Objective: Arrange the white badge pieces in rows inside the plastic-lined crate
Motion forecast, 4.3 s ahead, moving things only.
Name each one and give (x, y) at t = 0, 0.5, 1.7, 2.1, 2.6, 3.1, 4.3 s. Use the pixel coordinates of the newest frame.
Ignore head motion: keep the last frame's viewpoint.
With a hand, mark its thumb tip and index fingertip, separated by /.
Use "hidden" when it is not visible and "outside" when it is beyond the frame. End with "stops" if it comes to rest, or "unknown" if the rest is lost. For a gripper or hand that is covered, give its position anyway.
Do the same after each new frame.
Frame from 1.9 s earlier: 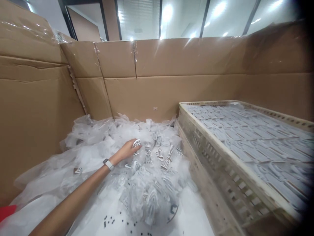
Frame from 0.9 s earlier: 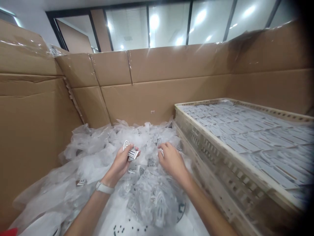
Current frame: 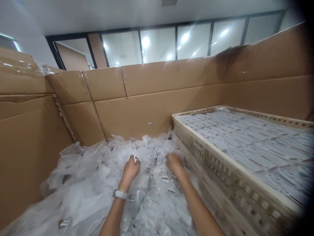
bunch of white badge pieces: (135, 159) (139, 163) (145, 167) (147, 168) (144, 166) stops
white badge piece: hidden hidden (159, 156) (150, 153) hidden hidden hidden
left hand: (141, 159)/(138, 158) (139, 145)/(139, 153) (144, 153)/(146, 154) (146, 153)/(147, 156) unknown
right hand: (171, 162)/(166, 159) (160, 149)/(161, 148) (161, 161)/(158, 161) (154, 156)/(151, 152) (146, 162)/(143, 157) (157, 162)/(152, 156) (145, 156)/(143, 156)

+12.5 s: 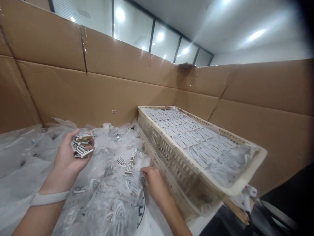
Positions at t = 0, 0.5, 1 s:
bunch of white badge pieces: (83, 147) (85, 147) (99, 150)
white badge piece: (142, 176) (142, 174) (137, 156)
right hand: (148, 177)/(139, 173) (142, 176)/(140, 172) (137, 159)/(137, 155)

